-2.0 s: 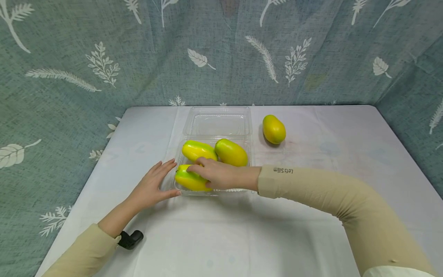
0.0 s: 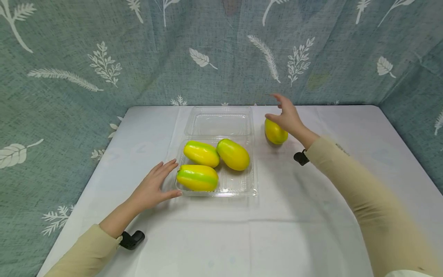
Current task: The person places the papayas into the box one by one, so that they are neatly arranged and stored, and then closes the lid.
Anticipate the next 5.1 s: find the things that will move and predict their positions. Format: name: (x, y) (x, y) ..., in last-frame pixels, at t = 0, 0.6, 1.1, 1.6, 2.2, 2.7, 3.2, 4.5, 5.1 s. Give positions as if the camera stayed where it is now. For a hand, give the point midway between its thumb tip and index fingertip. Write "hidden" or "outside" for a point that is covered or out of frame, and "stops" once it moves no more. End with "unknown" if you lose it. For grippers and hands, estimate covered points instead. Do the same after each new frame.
yellow papaya: (276, 131) (276, 131) (274, 131) (273, 132) (271, 134) (273, 135) (274, 133) (270, 140) (257, 146)
right hand: (261, 105) (268, 113) (270, 118) (268, 126) (264, 132) (267, 132) (269, 131) (264, 138) (251, 145)

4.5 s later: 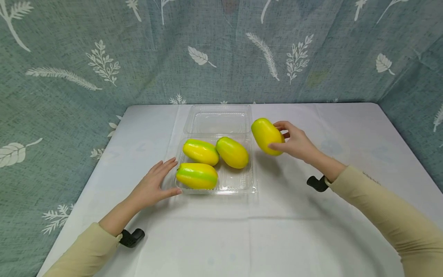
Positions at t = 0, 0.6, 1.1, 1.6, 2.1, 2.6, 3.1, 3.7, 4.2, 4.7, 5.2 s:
yellow papaya: (268, 137) (255, 144) (248, 151) (240, 159) (232, 167) (229, 169) (229, 171) stops
right hand: (263, 136) (250, 143) (242, 151) (234, 158) (227, 168) (223, 172) (223, 173) (225, 176) (225, 174) (229, 160) (232, 144)

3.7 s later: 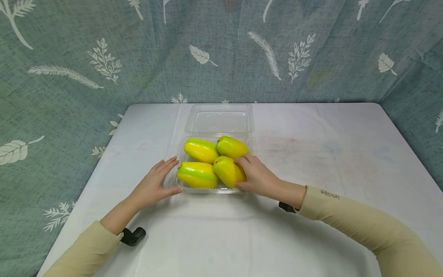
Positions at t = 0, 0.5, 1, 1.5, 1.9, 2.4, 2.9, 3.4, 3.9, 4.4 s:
right hand: (226, 175) (227, 173) (230, 159) (233, 144) (238, 127) (244, 112) (246, 117) (245, 123) stops

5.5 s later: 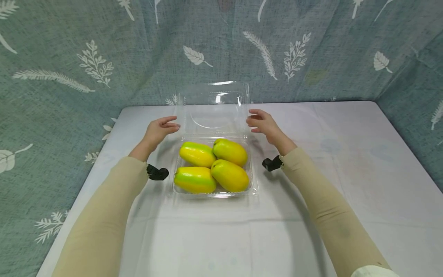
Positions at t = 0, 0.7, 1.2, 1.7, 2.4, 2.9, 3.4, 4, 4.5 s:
clear plastic box with hinged lid: (215, 143) (214, 141) (213, 141) (213, 143) (213, 149) (213, 157) (213, 163) (213, 166) (213, 167)
left hand: (171, 122) (166, 113) (162, 104) (156, 99) (150, 111) (148, 131) (149, 157) (156, 181) (160, 188)
right hand: (240, 115) (242, 99) (243, 93) (245, 87) (250, 108) (252, 129) (253, 152) (251, 177) (248, 184)

